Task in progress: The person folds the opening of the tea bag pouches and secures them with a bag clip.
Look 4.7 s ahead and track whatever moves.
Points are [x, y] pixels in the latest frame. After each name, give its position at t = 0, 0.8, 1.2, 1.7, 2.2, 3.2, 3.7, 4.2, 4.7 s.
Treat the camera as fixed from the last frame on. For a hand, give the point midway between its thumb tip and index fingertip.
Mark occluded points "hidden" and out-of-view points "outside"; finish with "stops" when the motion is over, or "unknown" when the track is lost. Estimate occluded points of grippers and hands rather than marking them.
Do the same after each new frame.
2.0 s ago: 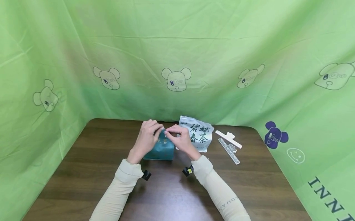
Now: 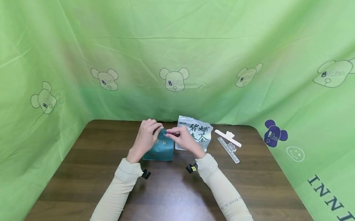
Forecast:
right hand: [174, 134] [176, 135] [177, 135] [178, 136] [196, 130] [243, 149] [242, 148] [241, 147] [237, 148]

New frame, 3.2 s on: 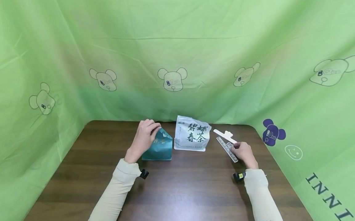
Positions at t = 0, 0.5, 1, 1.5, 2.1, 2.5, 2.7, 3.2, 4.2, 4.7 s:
clear bag clip: [227, 149] [227, 149] [227, 149] [226, 150] [224, 154] [220, 157] [216, 158] [199, 156] [181, 142] [179, 139]
right hand: [242, 148] [240, 147] [239, 146] [236, 148] [232, 150] [226, 153] [223, 154] [206, 152] [191, 138] [191, 136]

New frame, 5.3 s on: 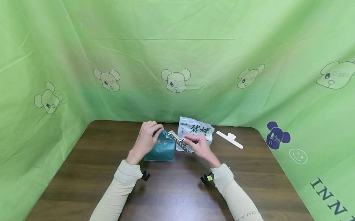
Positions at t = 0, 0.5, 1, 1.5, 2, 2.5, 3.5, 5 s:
clear bag clip: [181, 142] [179, 141] [174, 138] [173, 137] [172, 136] [171, 135] [166, 131] [164, 129]
left hand: [173, 130] [173, 130] [173, 130] [172, 128] [171, 126] [166, 126] [165, 124] [167, 126]
right hand: [193, 138] [191, 138] [185, 134] [184, 133] [183, 132] [182, 131] [178, 128] [171, 130]

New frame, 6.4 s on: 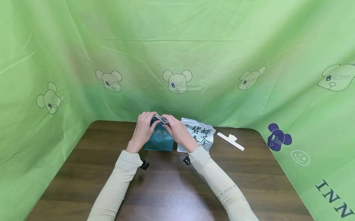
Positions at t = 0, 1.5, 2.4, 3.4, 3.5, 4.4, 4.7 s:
white tea pouch with Chinese calligraphy: [196, 135] [196, 137] [197, 138] [187, 148] [184, 149] stops
left hand: [168, 117] [202, 121] [203, 124] [190, 133] [187, 133] [200, 137] [206, 139]
right hand: [171, 121] [207, 122] [213, 126] [202, 135] [199, 135] [206, 143] [208, 143]

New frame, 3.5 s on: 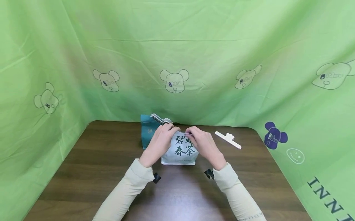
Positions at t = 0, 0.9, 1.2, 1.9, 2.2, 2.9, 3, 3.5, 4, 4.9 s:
left hand: [184, 132] [197, 136] [203, 138] [203, 137] [203, 137] [200, 137] [199, 137] [189, 136] [189, 135] [192, 137]
right hand: [196, 134] [204, 142] [205, 142] [205, 140] [205, 139] [205, 140] [205, 140] [205, 139] [205, 141] [201, 146]

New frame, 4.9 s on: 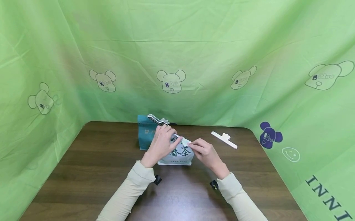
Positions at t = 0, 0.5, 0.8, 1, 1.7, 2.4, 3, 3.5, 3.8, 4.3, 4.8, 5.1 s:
right hand: [198, 146] [196, 146] [195, 145] [194, 145] [190, 139] [190, 139] [191, 138] [193, 138] [194, 139] stops

